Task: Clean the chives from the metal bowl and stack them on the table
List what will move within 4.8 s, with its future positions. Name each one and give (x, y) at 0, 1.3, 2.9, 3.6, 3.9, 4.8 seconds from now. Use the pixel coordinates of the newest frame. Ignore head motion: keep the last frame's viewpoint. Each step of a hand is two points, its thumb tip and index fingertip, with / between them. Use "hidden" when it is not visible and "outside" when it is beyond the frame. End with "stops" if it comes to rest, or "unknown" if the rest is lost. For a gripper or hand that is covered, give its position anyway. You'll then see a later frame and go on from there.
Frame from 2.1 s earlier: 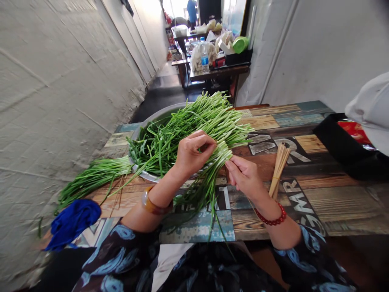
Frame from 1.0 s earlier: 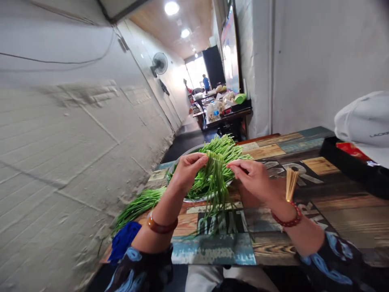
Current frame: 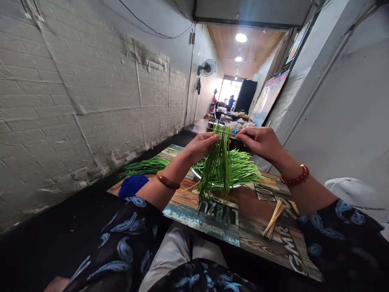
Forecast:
chives on a bamboo skewer: (218, 157) (230, 144) hidden hidden (160, 191) (166, 189)
chives on a bamboo skewer: (145, 167) (145, 167) (145, 167) (156, 172) stops
left hand: (222, 137)/(226, 143) (217, 155)/(220, 155) (171, 176)/(171, 178) (177, 176)/(177, 177) unknown

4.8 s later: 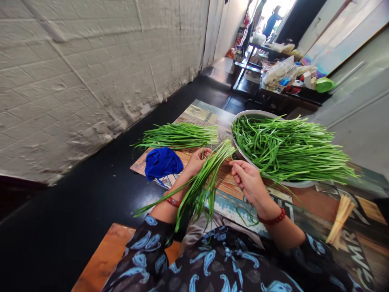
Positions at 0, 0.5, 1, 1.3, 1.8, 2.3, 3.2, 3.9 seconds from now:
chives on a bamboo skewer: (204, 176) (225, 178) (264, 181) (282, 177) (290, 173) (294, 174) (294, 178) (300, 181)
left hand: (215, 158)/(211, 154) (206, 150)/(203, 148) (245, 141)/(239, 138) (315, 148)/(298, 150) (315, 146)/(300, 148) (321, 151)/(305, 154) (320, 158)/(299, 160) (330, 159)/(304, 162)
right hand: (232, 164)/(230, 164) (262, 171)/(255, 173) (308, 170)/(296, 172) (317, 169)/(305, 170) (310, 161)/(301, 158) (311, 162)/(307, 162) (309, 159)/(304, 157) (314, 159)/(309, 158)

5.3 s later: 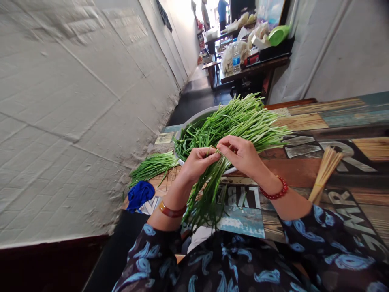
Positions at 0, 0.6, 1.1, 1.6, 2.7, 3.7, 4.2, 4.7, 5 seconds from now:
chives on a bamboo skewer: (210, 180) (208, 180) (215, 182) (215, 182) (218, 181) (220, 178) stops
left hand: (224, 155)/(219, 162) (218, 148)/(215, 156) (228, 151)/(225, 158) (232, 152)/(228, 159) (225, 149)/(224, 152) (223, 150)/(221, 151) (223, 149)/(221, 151) (224, 149)/(221, 152) (225, 150)/(222, 155)
right hand: (219, 146)/(219, 151) (233, 163)/(230, 164) (240, 162)/(235, 164) (241, 162)/(234, 163) (240, 166)/(237, 168) stops

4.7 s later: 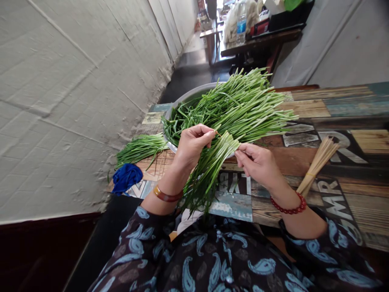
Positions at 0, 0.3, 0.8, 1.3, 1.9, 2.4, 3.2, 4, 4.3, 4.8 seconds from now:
left hand: (218, 134)/(215, 137) (219, 135)/(215, 140) (223, 135)/(221, 141) (213, 128)/(219, 133) (233, 135)/(230, 136) (222, 128)/(218, 131) (225, 129)/(219, 131) (223, 131)/(218, 133) (224, 131)/(218, 134) (228, 135)/(222, 139)
right hand: (235, 152)/(229, 154) (236, 152)/(230, 154) (234, 153)/(231, 158) (235, 158)/(237, 166) (235, 158)/(237, 167) (239, 148)/(240, 157) stops

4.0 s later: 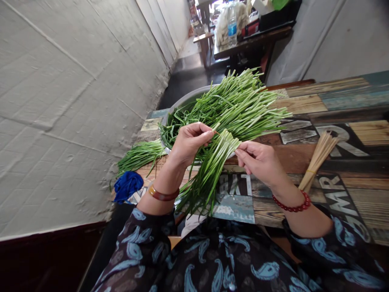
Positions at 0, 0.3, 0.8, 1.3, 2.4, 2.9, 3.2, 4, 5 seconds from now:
chives on a bamboo skewer: (212, 164) (211, 164) (211, 165) (207, 164) (210, 177) (209, 178) (209, 177) (196, 179) (75, 211)
left hand: (217, 134)/(212, 136) (218, 134)/(213, 138) (222, 138)/(217, 142) (220, 132)/(214, 143) (217, 137)/(221, 152) (209, 138)/(217, 154) (208, 138)/(214, 155) (198, 145)/(213, 156) outside/(40, 162)
right hand: (235, 151)/(235, 158) (234, 150)/(235, 158) (233, 150)/(235, 158) (235, 149)/(230, 152) (238, 155)/(238, 157) (235, 159)/(236, 156) (233, 157)/(236, 153) (223, 155)/(223, 161) (5, 159)/(45, 144)

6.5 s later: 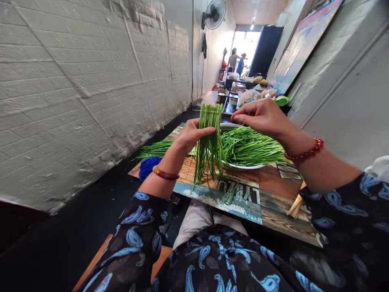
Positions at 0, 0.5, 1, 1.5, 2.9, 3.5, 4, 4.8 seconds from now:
chives on a bamboo skewer: (210, 140) (221, 84) (183, 76) (154, 125) (170, 146) (172, 145) (174, 143) (175, 146)
left hand: (218, 130)/(216, 127) (199, 157)/(197, 150) (194, 177)/(195, 174) (194, 177)/(196, 176) (183, 149)/(186, 149) (193, 144)/(194, 146) (187, 139)/(187, 142) (195, 148)/(194, 150)
right hand: (232, 119)/(231, 122) (254, 63)/(256, 68) (207, 78)/(198, 76) (172, 125)/(170, 124) (190, 161)/(191, 160) (190, 160)/(191, 160) (188, 162)/(187, 157) (190, 168)/(187, 168)

